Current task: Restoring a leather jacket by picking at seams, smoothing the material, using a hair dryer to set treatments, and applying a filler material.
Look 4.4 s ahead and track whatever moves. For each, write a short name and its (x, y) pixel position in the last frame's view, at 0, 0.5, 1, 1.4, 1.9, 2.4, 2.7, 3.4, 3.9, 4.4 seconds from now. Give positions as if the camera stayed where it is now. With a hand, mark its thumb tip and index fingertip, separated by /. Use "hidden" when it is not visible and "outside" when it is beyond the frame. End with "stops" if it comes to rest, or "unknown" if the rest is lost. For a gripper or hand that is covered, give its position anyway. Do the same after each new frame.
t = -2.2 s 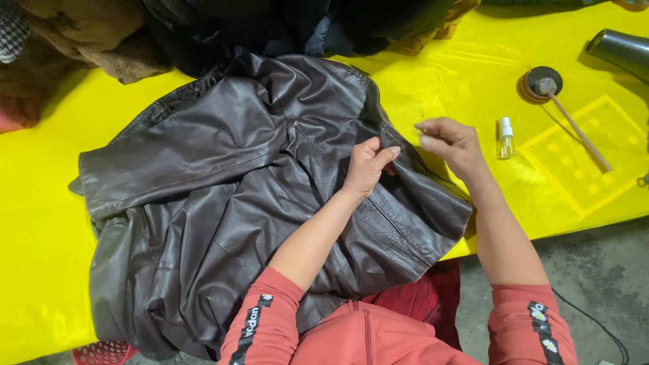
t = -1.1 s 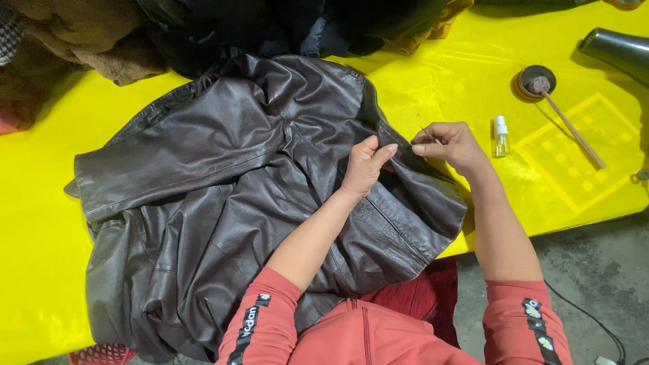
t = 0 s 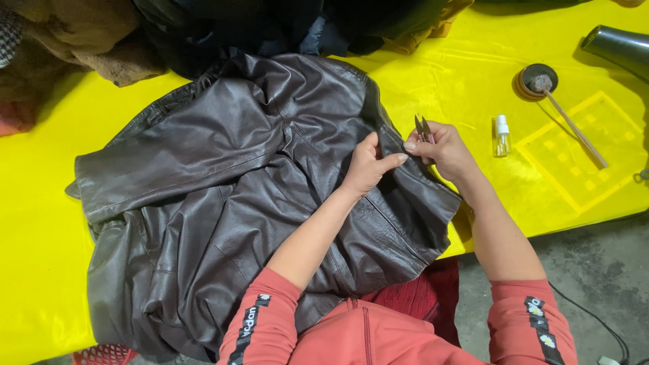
pink-handled thread snips: (425, 137) (422, 151) (423, 151) (421, 152) (417, 146) (420, 149) (427, 139) (426, 136) (453, 128) (410, 155)
left hand: (407, 156)/(398, 142) (402, 153)/(385, 135) (403, 156)/(383, 136) (402, 156)/(385, 135) (403, 156)/(386, 133) (401, 157)/(386, 134) (405, 156)/(388, 132) (398, 148)/(383, 144) (393, 146)/(386, 135) (369, 150)/(370, 112)
right hand: (404, 148)/(408, 143) (410, 156)/(403, 142) (407, 158)/(401, 146) (405, 158)/(403, 147) (396, 152)/(400, 140) (401, 155)/(403, 148) (408, 145)/(410, 146) (407, 147)/(406, 145) (441, 138)/(443, 126) (400, 135)/(390, 141)

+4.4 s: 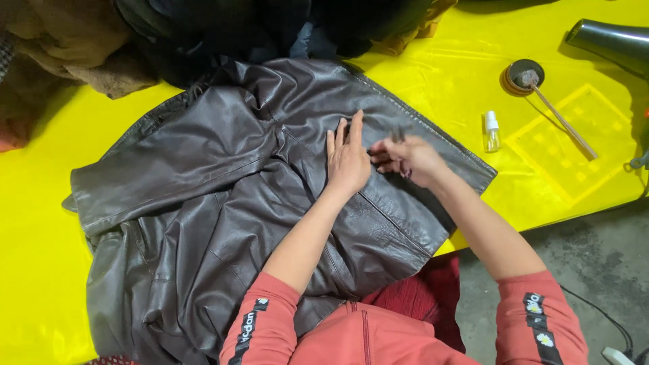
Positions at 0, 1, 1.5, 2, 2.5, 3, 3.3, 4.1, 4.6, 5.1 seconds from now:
pink-handled thread snips: (402, 154) (439, 126) (445, 132) (411, 144) (394, 150) (391, 150) (410, 145) (383, 153) (345, 192) (362, 176)
left hand: (361, 151)/(360, 113) (338, 124)/(326, 105) (410, 155)/(398, 164) (377, 145)/(376, 147) (371, 150)/(371, 145) (371, 154)/(371, 143) (376, 155)/(374, 145) (332, 184)/(313, 133) (316, 187)/(299, 131) (313, 187)/(299, 133)
right hand: (390, 135)/(381, 141) (422, 127)/(420, 122) (425, 148)/(422, 141) (393, 148)/(396, 120) (379, 157)/(378, 142) (377, 154)/(377, 141) (381, 148)/(391, 129) (389, 154)/(383, 141) (350, 184)/(337, 172) (358, 179)/(349, 169)

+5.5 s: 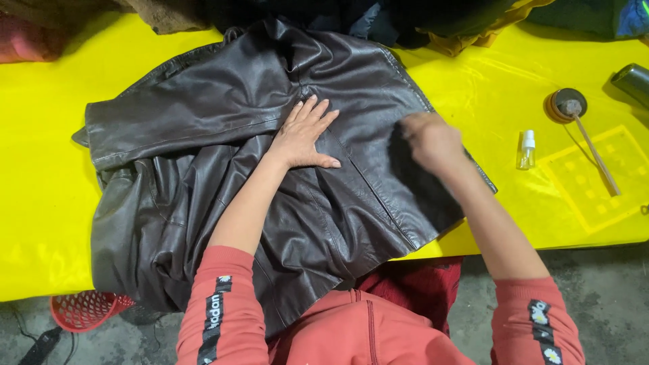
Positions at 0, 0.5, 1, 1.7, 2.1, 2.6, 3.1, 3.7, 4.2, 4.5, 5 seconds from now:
pink-handled thread snips: (395, 159) (393, 150) (392, 141) (380, 154) (378, 155) (379, 157) (389, 142) (392, 153) (378, 165) (388, 156) (379, 165)
left hand: (339, 170)/(336, 113) (339, 166)/(336, 122) (370, 177)/(344, 161) (355, 163)/(360, 158) (356, 165)/(359, 160) (356, 164)/(358, 160) (354, 166)/(358, 160) (356, 164)/(359, 159) (358, 160)/(359, 156) (356, 162)/(358, 157) (349, 161)/(352, 157)
right hand: (406, 141)/(397, 130) (385, 175)/(379, 167) (374, 148)/(374, 140) (368, 165)/(365, 146) (363, 165)/(364, 148) (366, 164)/(367, 149) (367, 140)/(370, 137) (372, 170)/(371, 148) (370, 188)/(365, 145) (369, 172)/(368, 142) (369, 172)/(364, 159)

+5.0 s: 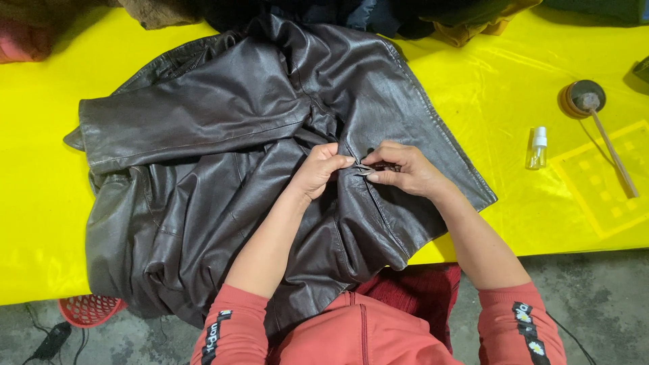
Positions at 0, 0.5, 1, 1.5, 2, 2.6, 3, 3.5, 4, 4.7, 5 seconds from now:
pink-handled thread snips: (378, 169) (377, 168) (384, 159) (381, 175) (391, 162) (409, 151) (421, 140) (461, 120) (459, 131) hidden hidden
left hand: (349, 161)/(352, 157) (350, 161)/(354, 156) (351, 162)/(354, 157) (354, 162)/(357, 156) (354, 163)/(359, 156) (359, 162)/(359, 161) (358, 162)/(358, 161) (356, 153)/(351, 155) (360, 132)/(343, 141) (355, 132)/(354, 116) (354, 129)/(349, 117)
right hand: (367, 177)/(362, 162) (367, 174)/(364, 165) (361, 168)/(365, 157) (368, 191)/(367, 155) (368, 176)/(367, 154) (386, 138)/(379, 129) (407, 119)/(397, 105) (450, 94)/(442, 87) (444, 99)/(436, 95) unknown

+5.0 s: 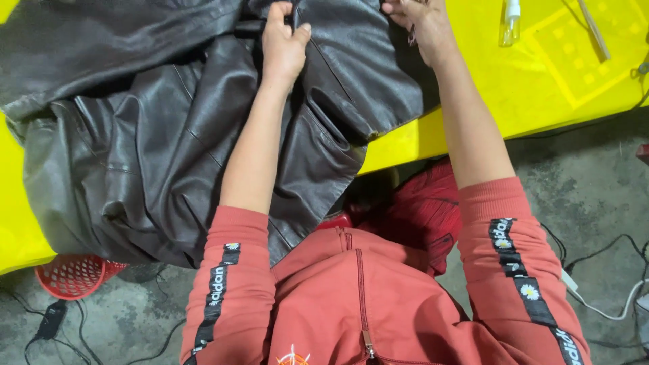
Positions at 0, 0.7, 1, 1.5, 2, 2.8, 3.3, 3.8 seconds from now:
dark brown leather jacket: (211, 74) (213, 75) (213, 74) (214, 77) (214, 75) (222, 68) stops
pink-handled thread snips: hidden (418, 1) outside (420, 7) (425, 9) outside (492, 5) (488, 29)
left hand: (306, 24)/(298, 9) (309, 23)/(297, 9) (309, 22)/(297, 8) (308, 24)/(293, 0) (310, 23)/outside (361, 95)/(346, 32) (359, 86)/(344, 22) (354, 88)/(341, 24)

